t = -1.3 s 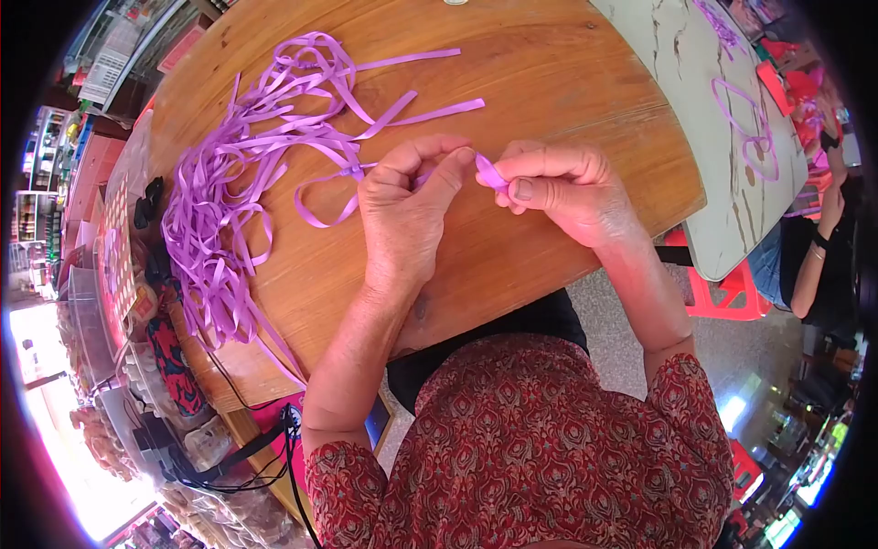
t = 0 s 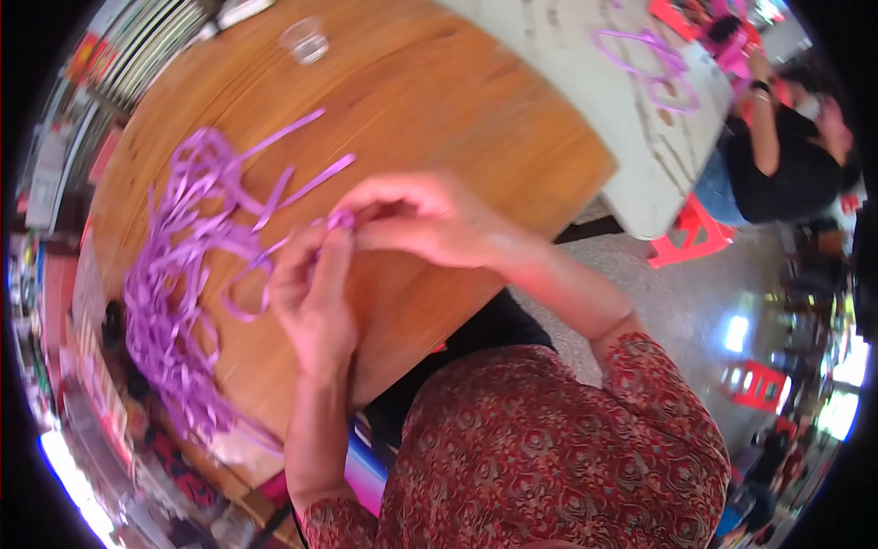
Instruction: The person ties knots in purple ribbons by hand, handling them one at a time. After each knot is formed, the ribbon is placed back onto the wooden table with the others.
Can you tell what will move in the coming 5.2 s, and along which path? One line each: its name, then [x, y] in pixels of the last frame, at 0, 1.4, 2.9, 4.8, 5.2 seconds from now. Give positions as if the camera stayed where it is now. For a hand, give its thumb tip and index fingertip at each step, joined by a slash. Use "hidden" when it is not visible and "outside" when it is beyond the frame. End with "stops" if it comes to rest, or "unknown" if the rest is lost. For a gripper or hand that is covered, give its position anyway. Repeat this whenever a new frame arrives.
left hand: [338, 238]/[341, 230] [352, 229]/[347, 225] [333, 241]/[334, 229] [377, 245]/[375, 242] [349, 237]/[349, 234]
right hand: [356, 241]/[337, 220] [365, 223]/[362, 217] [362, 228]/[350, 221] [449, 229]/[432, 203] [433, 241]/[396, 165]

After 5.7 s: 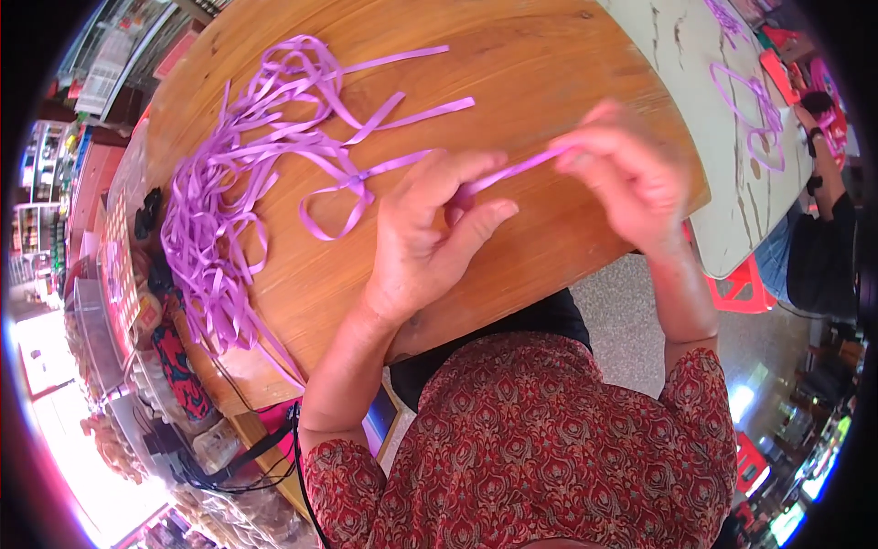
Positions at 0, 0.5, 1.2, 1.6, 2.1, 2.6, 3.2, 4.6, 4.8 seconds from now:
purple ribbon: [359, 177] [456, 151] [410, 250] [459, 196] [464, 183] [522, 164] [498, 243] [448, 306] [462, 312]
left hand: [497, 195]/[489, 169] [415, 187]/[409, 170] [441, 250]/[439, 231] [304, 255]/[299, 249] [234, 287]/[228, 283] [190, 324]/[193, 309] [288, 235]/[288, 217] [437, 314]/[440, 307] [434, 314]/[439, 313]
right hand: [578, 164]/[569, 130] [738, 88]/[728, 71] [470, 256]/[459, 234] [664, 155]/[664, 144] [731, 135]/[731, 121] [747, 128]/[740, 114] [680, 131]/[668, 85] [453, 324]/[429, 295] [457, 328]/[445, 305]

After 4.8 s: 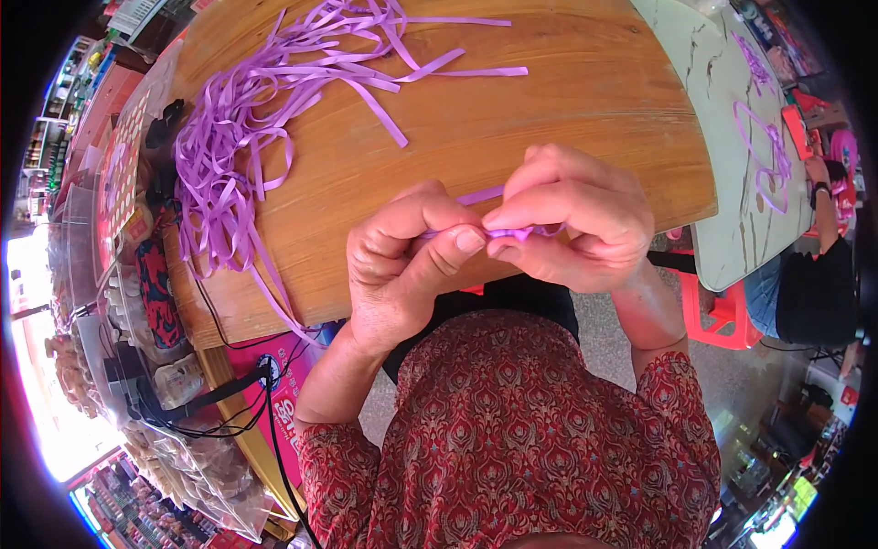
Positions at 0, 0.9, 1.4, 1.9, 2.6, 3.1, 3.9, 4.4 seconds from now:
purple ribbon: [505, 232] [476, 185] [489, 182] [521, 197] [491, 210] [493, 207] [496, 203] [487, 207]
left hand: [474, 233]/[479, 233] [473, 232]/[476, 223] [445, 215]/[458, 201] [422, 207]/[449, 194] [472, 226]/[468, 204] [476, 223]/[473, 200] [482, 220]/[478, 204] [480, 221]/[480, 197]
right hand: [496, 249]/[496, 215] [487, 236]/[487, 198] [505, 221]/[499, 167] [548, 210]/[541, 189] [512, 229]/[508, 201] [510, 218]/[504, 195] [511, 205]/[503, 183] [510, 211]/[499, 192]

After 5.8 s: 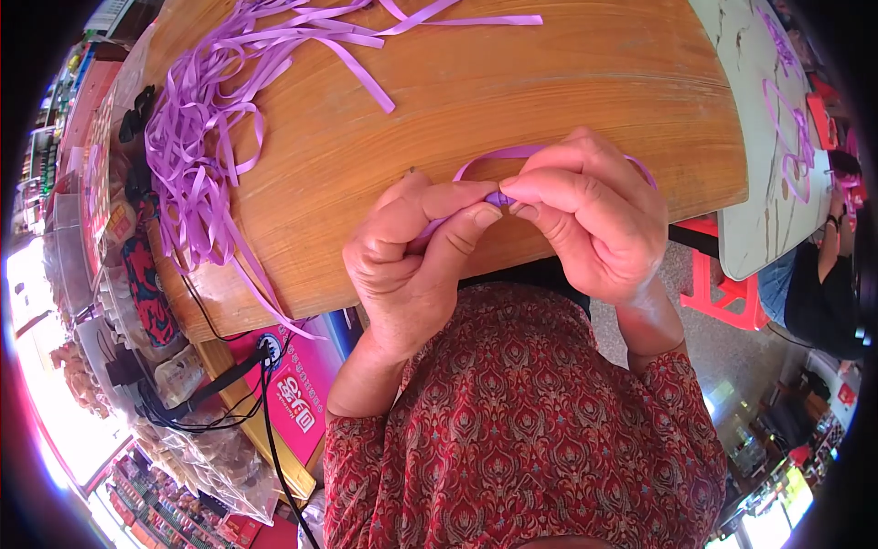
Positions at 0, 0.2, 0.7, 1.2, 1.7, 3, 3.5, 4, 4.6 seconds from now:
purple ribbon: [498, 198] [501, 195] [498, 193] [506, 208] [505, 226] [491, 221] [487, 205] [701, 89] [796, 144]
left hand: [486, 209]/[484, 194] [491, 208]/[487, 194] [490, 203]/[485, 186] [499, 220]/[489, 197] [500, 247]/[487, 215] [506, 242]/[505, 213] [522, 219]/[509, 168] [499, 120]/[508, 95] [538, 132]/[540, 122]
right hand: [516, 205]/[519, 183] [518, 198]/[520, 176] [514, 208]/[508, 176] [520, 221]/[517, 179] [519, 242]/[520, 193] [538, 221]/[535, 265] [566, 216]/[544, 194] unknown

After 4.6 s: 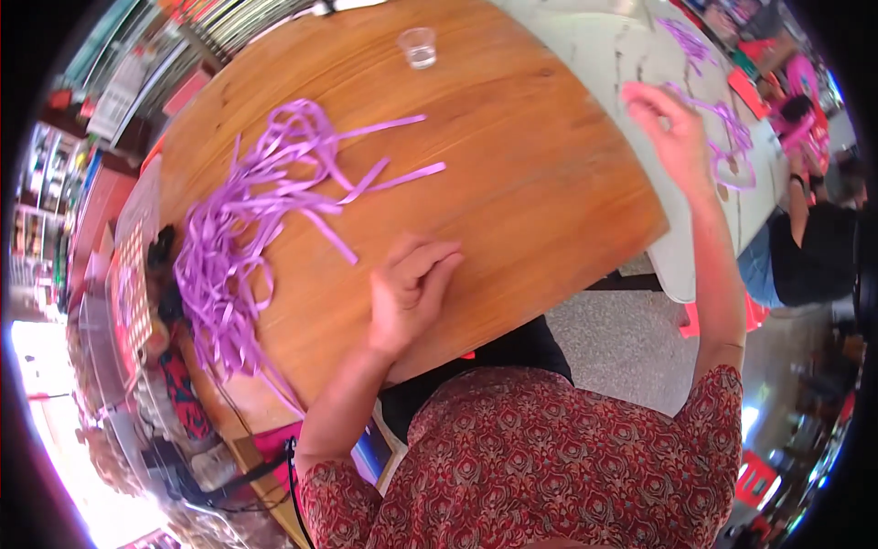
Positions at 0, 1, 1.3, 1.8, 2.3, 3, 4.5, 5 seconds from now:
purple ribbon: hidden [275, 147] [244, 147] [355, 190] [414, 169] [493, 215] [480, 207] [459, 195]
left hand: [450, 257]/[451, 249] [490, 280]/[461, 291] [478, 280]/[452, 284] [377, 211]/[347, 183] [230, 222]/[237, 215] [238, 210]/[214, 196] [482, 240]/[484, 222] [474, 231]/[473, 213]
right hand: [632, 106]/[626, 87] [291, 152]/[291, 146] [278, 91]/[273, 90] outside outside [559, 115]/[541, 108] [539, 226]/[507, 207] [492, 231]/[476, 206]

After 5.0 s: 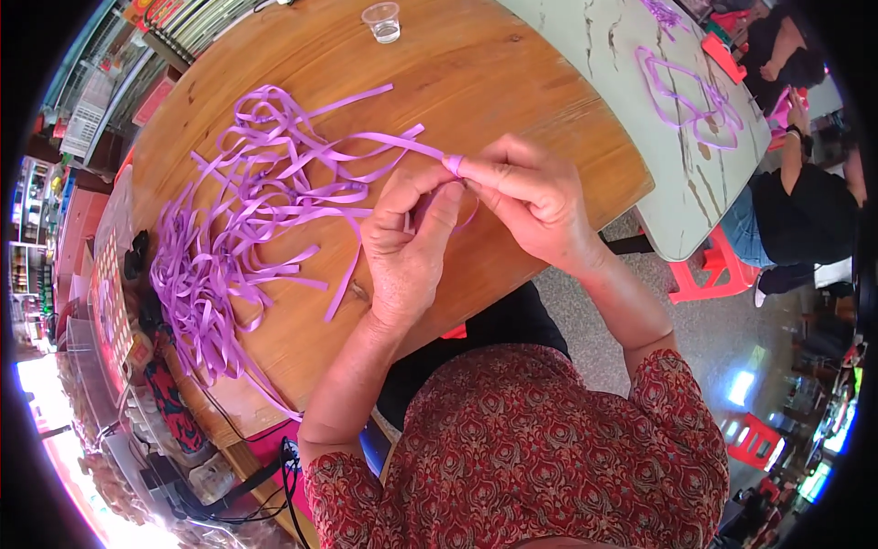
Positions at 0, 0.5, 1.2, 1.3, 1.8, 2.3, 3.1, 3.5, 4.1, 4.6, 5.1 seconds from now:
purple ribbon: [436, 154] [448, 162] [448, 164] [455, 167] [459, 171] [461, 170] [468, 172] stops
left hand: [455, 191]/[453, 171] [452, 196]/[457, 189] [466, 200]/[467, 205] [465, 196]/[465, 198] [456, 193]/[453, 188] [459, 206]/[456, 191] [455, 206]/[454, 194] [471, 219]/[472, 203] [470, 218]/[473, 203] [468, 222]/[469, 214] [465, 220]/[465, 212]
right hand: [474, 190]/[456, 162] [476, 200]/[465, 172] [492, 203]/[463, 180] [486, 197]/[466, 170] [474, 191]/[472, 182] [476, 184]/[467, 182] [482, 198]/[481, 189] [501, 190]/[505, 188] [492, 224]/[482, 182] [530, 213]/[532, 196] [516, 229]/[510, 177]

